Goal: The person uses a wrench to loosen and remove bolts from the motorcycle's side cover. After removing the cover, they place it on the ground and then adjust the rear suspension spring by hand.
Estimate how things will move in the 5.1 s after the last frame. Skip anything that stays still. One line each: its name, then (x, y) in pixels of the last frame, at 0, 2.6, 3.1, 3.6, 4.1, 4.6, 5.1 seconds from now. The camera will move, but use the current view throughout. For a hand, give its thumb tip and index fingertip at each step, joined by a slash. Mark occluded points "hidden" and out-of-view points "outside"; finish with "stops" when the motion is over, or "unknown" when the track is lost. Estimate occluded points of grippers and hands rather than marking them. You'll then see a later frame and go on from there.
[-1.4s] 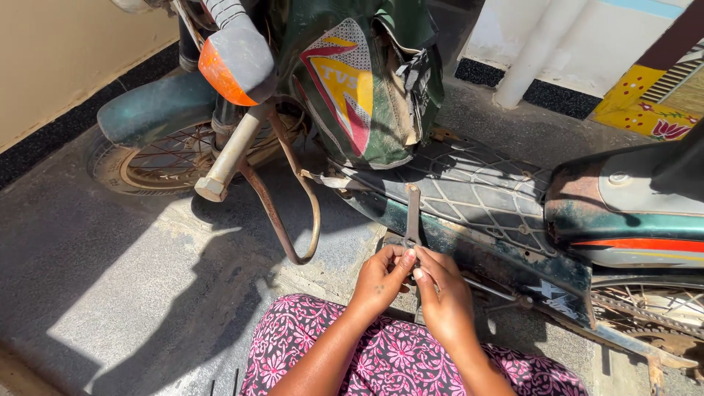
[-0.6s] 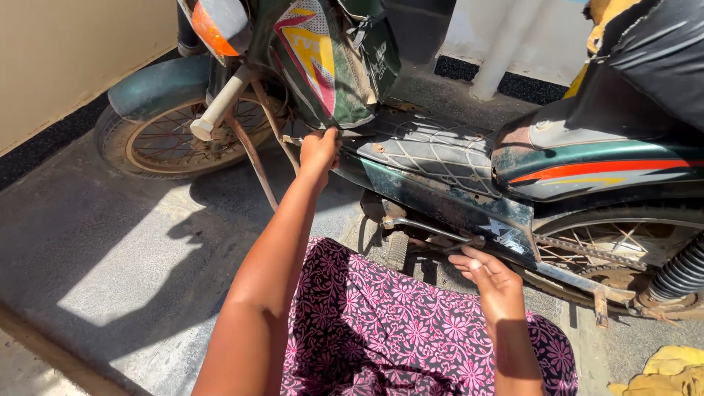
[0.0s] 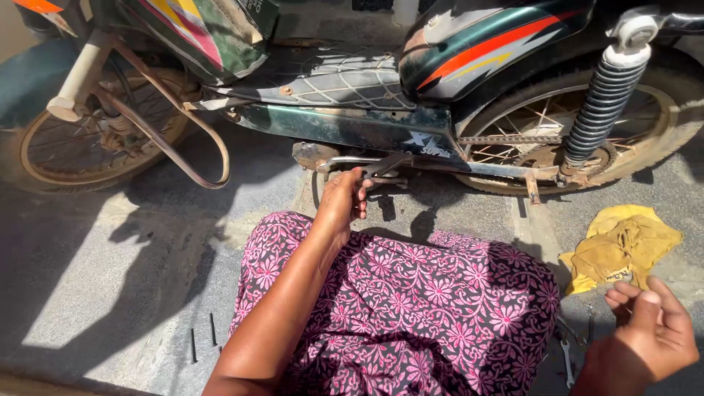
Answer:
flat dark steel wrench: (384, 166) (477, 334) (477, 334) (477, 334) hidden hidden hidden
rusty bolt with washer: hidden hidden hidden hidden hidden (562, 258) (541, 187)
right hand: (639, 296)/(638, 286) (550, 378)/(552, 370) (531, 360)/(534, 357) (510, 359)/(520, 363) (528, 355)/(538, 360) (567, 264)/(571, 266) (555, 173)/(547, 178)

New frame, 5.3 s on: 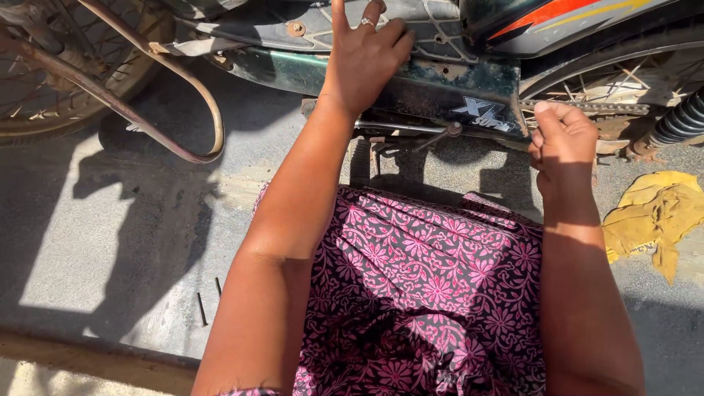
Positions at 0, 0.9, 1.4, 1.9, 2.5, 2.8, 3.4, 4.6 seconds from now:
dark green XL Super side cover: (391, 93) (375, 96) (373, 108) (376, 108) (393, 100) (326, 99) stops
rusty bolt with washer: hidden hidden hidden hidden (476, 133) (451, 157) hidden (420, 70)
left hand: (395, 50)/(405, 33) (407, 103)/(404, 116) (394, 103)/(396, 120) (392, 106)/(399, 130) (398, 80)/(394, 54) (390, 89)/(399, 64) (392, 103)/(408, 74) (402, 106)/(404, 73)
right hand: (546, 111)/(546, 115) (480, 129)/(517, 116) (486, 132)/(515, 134) (525, 104)/(530, 104) (477, 131)/(479, 101) (466, 143)/(464, 127) (474, 149)/(476, 128) (445, 56)/(450, 52)

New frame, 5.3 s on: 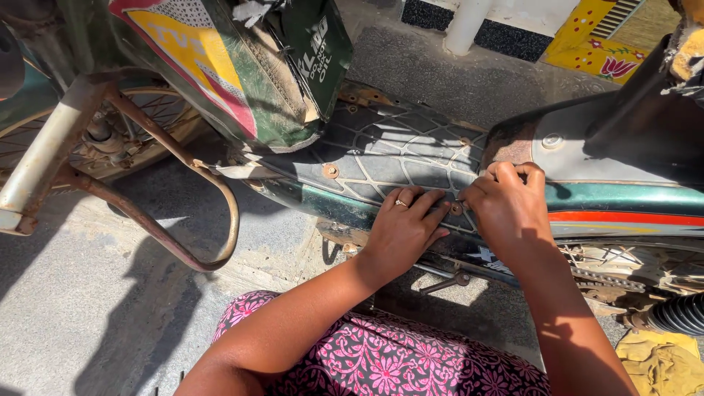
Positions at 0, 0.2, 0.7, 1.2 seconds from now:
dark green XL Super side cover: (357, 216) (357, 216) (357, 216) (389, 220)
left hand: (446, 234)/(446, 202) (445, 232)/(446, 202) (446, 232)/(446, 200) (423, 233)/(425, 233)
right hand: (475, 205)/(466, 196) (473, 209)/(463, 203) (466, 210)/(461, 207) (484, 220)/(472, 202)

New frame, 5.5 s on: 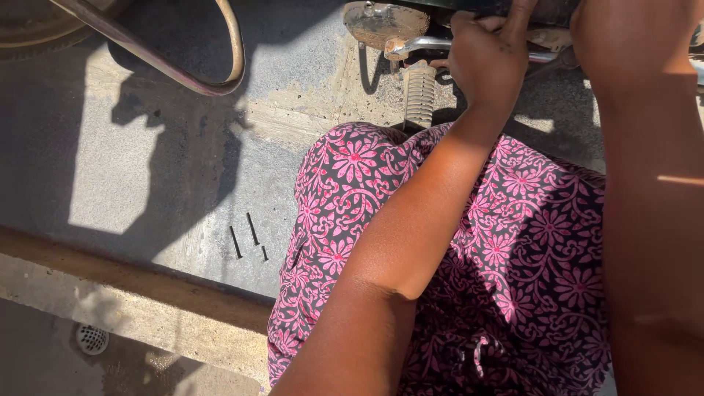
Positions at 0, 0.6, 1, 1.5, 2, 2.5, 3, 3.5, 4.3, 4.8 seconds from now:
flat dark steel wrench: hidden hidden hidden (545, 246) (545, 246) (544, 231) (619, 230) outside (551, 7) (536, 1)
dark green XL Super side cover: (484, 6) outside hidden (687, 37) hidden hidden hidden hidden hidden hidden
left hand: outside/(498, 25) outside/(464, 25) (489, 2)/(457, 25) outside/(428, 8) outside/(409, 8) outside outside outside outside outside
right hand: (637, 24)/(624, 7) outside outside (577, 295)/(579, 294) (566, 308)/(569, 310) (526, 249)/(536, 250) (542, 263)/(529, 261) outside (577, 33)/(562, 11) (563, 26)/(545, 7)

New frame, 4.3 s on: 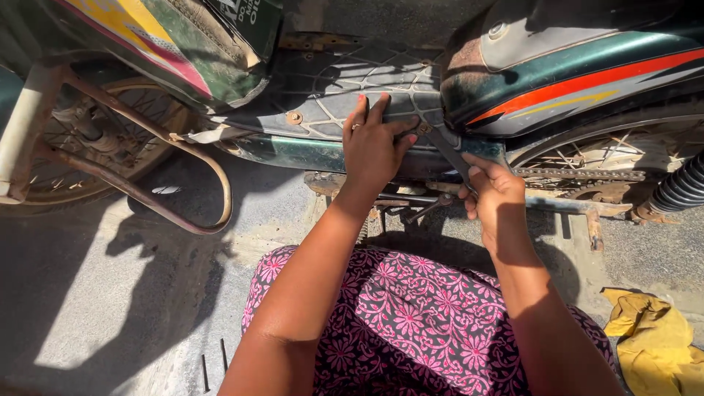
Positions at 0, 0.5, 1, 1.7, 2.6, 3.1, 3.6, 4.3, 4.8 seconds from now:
flat dark steel wrench: (453, 157) (443, 155) (399, 155) (403, 154) (441, 158) (442, 162) (402, 162) (430, 163) (430, 165)
rusty bolt with washer: (424, 129) (422, 130) (418, 129) (416, 133) (413, 138) (414, 140) (416, 137) stops
left hand: (413, 141)/(414, 122) (408, 140)/(409, 116) (376, 123)/(372, 112) (394, 198)/(388, 190) (378, 175)/(365, 142) (375, 177)/(367, 144) (377, 177)/(367, 146) (376, 179)/(370, 152) (375, 179)/(374, 153)
right hand: (472, 170)/(462, 158) (462, 167)/(451, 156) (384, 172)/(396, 158) (404, 171)/(405, 159) (463, 191)/(463, 161) (460, 193)/(460, 167) (395, 198)/(412, 169) (436, 197)/(443, 169) (430, 201)/(440, 169)

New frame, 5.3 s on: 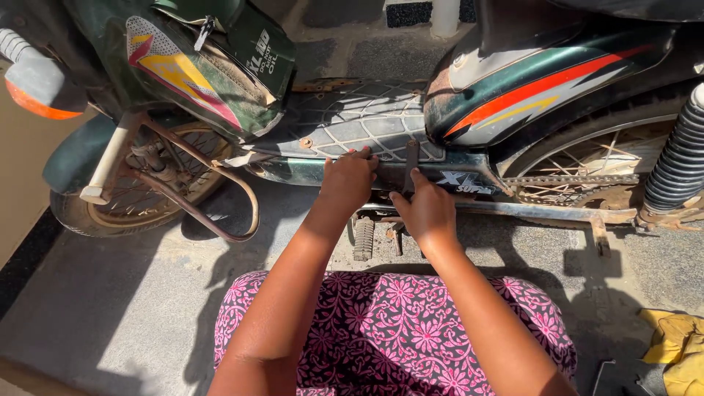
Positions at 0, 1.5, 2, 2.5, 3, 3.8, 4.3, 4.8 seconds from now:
flat dark steel wrench: (411, 167) (403, 164) (441, 156) (436, 165) (434, 169) (496, 172) (529, 194) (506, 193)
left hand: (372, 175)/(376, 157) (380, 145)/(385, 167) (413, 166)/(413, 142) (403, 168)/(400, 135) (399, 171)/(398, 145) (411, 187)/(414, 141) (400, 192)/(417, 143) (402, 194)/(417, 142)
right hand: (394, 194)/(416, 168) (429, 183)/(419, 158) (454, 171)/(451, 153) (435, 176)/(439, 153) (435, 179)/(439, 161) (495, 182)/(490, 159) (513, 188)/(520, 179) (482, 194)/(503, 186)

